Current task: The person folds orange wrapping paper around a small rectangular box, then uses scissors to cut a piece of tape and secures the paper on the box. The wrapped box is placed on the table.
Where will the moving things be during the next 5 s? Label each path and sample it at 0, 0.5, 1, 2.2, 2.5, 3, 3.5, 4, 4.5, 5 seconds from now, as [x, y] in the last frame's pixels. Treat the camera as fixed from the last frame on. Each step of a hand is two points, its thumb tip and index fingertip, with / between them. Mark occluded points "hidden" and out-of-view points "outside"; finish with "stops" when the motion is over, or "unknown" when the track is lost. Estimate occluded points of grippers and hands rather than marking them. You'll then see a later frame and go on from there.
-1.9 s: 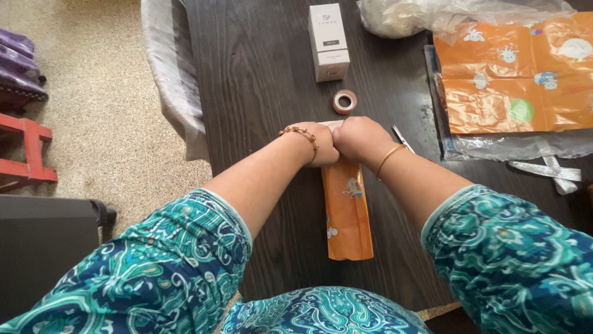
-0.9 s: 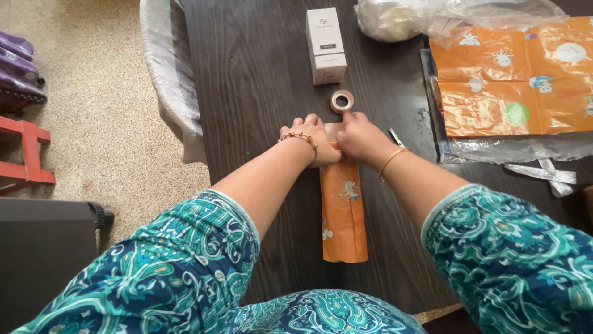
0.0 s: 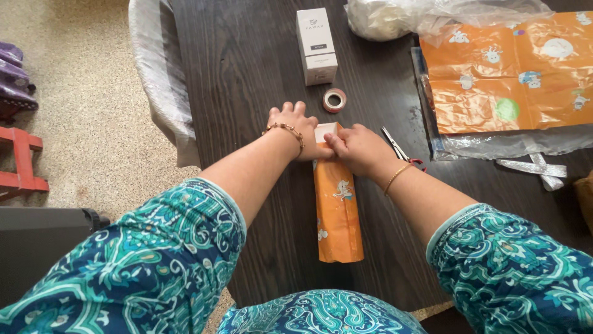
left hand: [333, 157]/[310, 128] [334, 155]/[309, 133] [334, 153]/[315, 130] [339, 157]/[330, 143] [337, 154]/[323, 138] [337, 150]/[322, 128] [340, 151]/[337, 136] [336, 145]/[332, 150] [339, 142]/[329, 139] [336, 142]/[328, 141]
right hand: [328, 137]/[338, 148] [333, 141]/[353, 124] [334, 136]/[338, 142] [343, 139]/[340, 124] [343, 139]/[343, 127] [352, 136]/[345, 135] [352, 142]/[356, 129] [347, 141]/[344, 143] [346, 141]/[343, 142] [351, 143]/[344, 142]

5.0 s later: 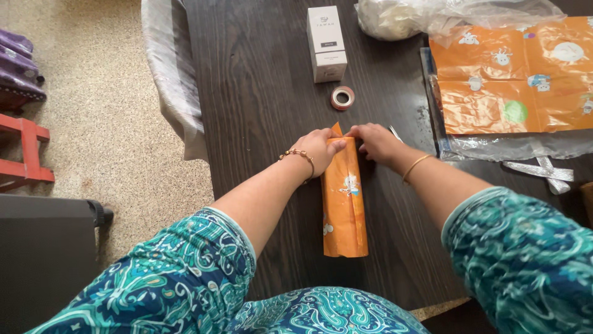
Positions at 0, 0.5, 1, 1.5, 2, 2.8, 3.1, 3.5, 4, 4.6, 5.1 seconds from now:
left hand: [344, 140]/[336, 139] [348, 143]/[333, 138] [352, 140]/[329, 130] [352, 143]/[327, 127] [350, 141]/[324, 140] [352, 144]/[332, 140] [353, 145]/[333, 140] [352, 144]/[337, 142] [352, 147]/[332, 141] [345, 139]/[315, 126] [326, 127]/[316, 135]
right hand: [358, 142]/[351, 141] [339, 134]/[339, 135] [345, 126]/[345, 129] [360, 119]/[353, 119] [346, 134]/[350, 142] [346, 131]/[364, 128] [340, 118]/[348, 124] [346, 130]/[355, 126] [338, 133]/[345, 128] [358, 125]/[368, 122] [351, 128]/[357, 131]

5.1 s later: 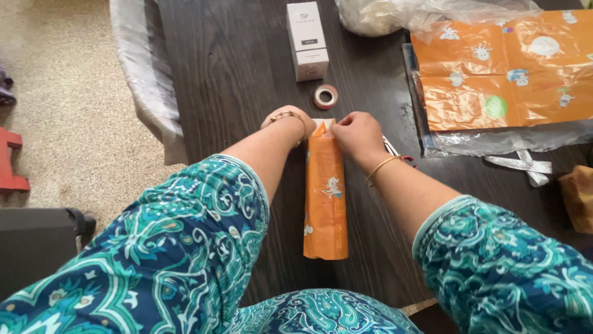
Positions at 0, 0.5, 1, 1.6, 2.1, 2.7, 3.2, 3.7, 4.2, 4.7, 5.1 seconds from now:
box wrapped in orange paper: [325, 193] [325, 192] [331, 188] [330, 189] [331, 191] [332, 191] [332, 194] [330, 195] [329, 190] [333, 141] [331, 146]
left hand: [311, 125]/[302, 133] [307, 119]/[301, 128] [320, 134]/[314, 125] [317, 137]/[315, 138] [318, 137]/[315, 133] [318, 136]/[319, 135] [321, 136]/[321, 131] [326, 139]/[320, 122] [338, 136]/[326, 135] [340, 108]/[328, 86] [334, 115]/[327, 99]
right hand: [336, 125]/[341, 128] [336, 126]/[335, 129] [338, 127]/[340, 130] [334, 134]/[336, 135] [337, 120]/[333, 124] [331, 124]/[332, 111] [332, 119]/[332, 119] [341, 141]/[338, 138] [344, 126]/[336, 129] [355, 83]/[336, 81] [344, 95]/[332, 89]

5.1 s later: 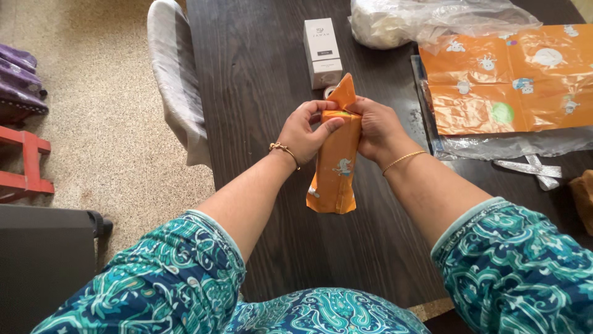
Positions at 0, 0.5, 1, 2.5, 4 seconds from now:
box wrapped in orange paper: [337, 154] [335, 163] [334, 168] [336, 184] [336, 184]
left hand: [341, 122]/[334, 106] [339, 122]/[326, 109] [335, 115]/[336, 111] [343, 127]/[329, 114] [335, 133]/[336, 126]
right hand: [351, 103]/[339, 97] [344, 106]/[333, 105] [358, 110]/[334, 108] [336, 122]/[325, 121] [340, 138]/[331, 129]

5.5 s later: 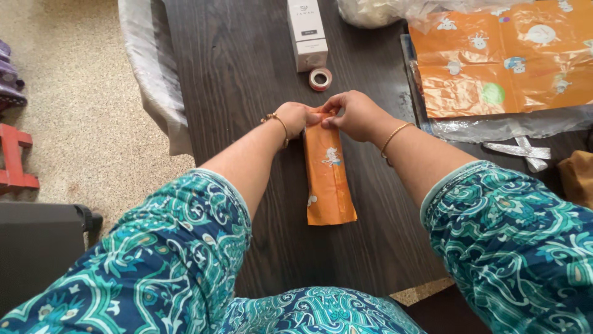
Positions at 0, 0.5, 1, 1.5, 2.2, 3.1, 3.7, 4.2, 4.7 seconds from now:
box wrapped in orange paper: [327, 167] [330, 168] [330, 166] [326, 163] [344, 161] stops
small red tape roll: [320, 79] [320, 79] [320, 79] [327, 80] [383, 69] [391, 23] [402, 38] [384, 54] [378, 42]
left hand: [319, 117]/[321, 117] [323, 115]/[324, 117] [324, 115]/[325, 111] [326, 120]/[322, 113] [383, 33]/[383, 60] [356, 18]/[370, 38] [382, 16]/[386, 47] [355, 22]/[381, 47] [347, 15]/[368, 44]
right hand: [326, 125]/[326, 117] [328, 123]/[333, 108] [327, 123]/[330, 117] [336, 94]/[333, 83] [397, 39]/[380, 62] [398, 52]/[395, 41] [432, 19]/[414, 46] [396, 45]/[385, 63] [387, 62]/[379, 55]

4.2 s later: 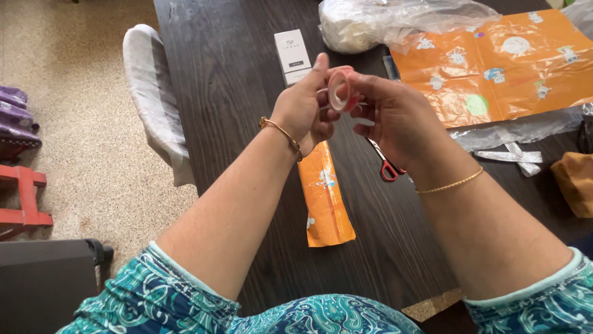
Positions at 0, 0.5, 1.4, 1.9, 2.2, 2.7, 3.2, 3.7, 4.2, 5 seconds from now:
small red tape roll: [343, 89] [335, 79] [345, 95] [339, 110] [345, 102] [354, 111] [360, 88] [363, 101] [364, 103] [362, 112]
left hand: [319, 56]/[347, 77] [311, 50]/[333, 75] [330, 70]/[350, 85] [324, 80]/[350, 97] [321, 55]/[346, 86] [339, 56]/[344, 94] [351, 87]/[349, 78] [351, 89]/[353, 94] [352, 93]/[353, 97] [356, 98]/[352, 104]
right hand: [356, 77]/[349, 94] [350, 95]/[341, 88] [365, 101]/[355, 104] [360, 109]/[356, 114] [368, 98]/[367, 104] [360, 100]/[359, 110] [360, 96]/[358, 105] [359, 112]/[364, 120] [361, 113]/[363, 123] [360, 117]/[360, 130]

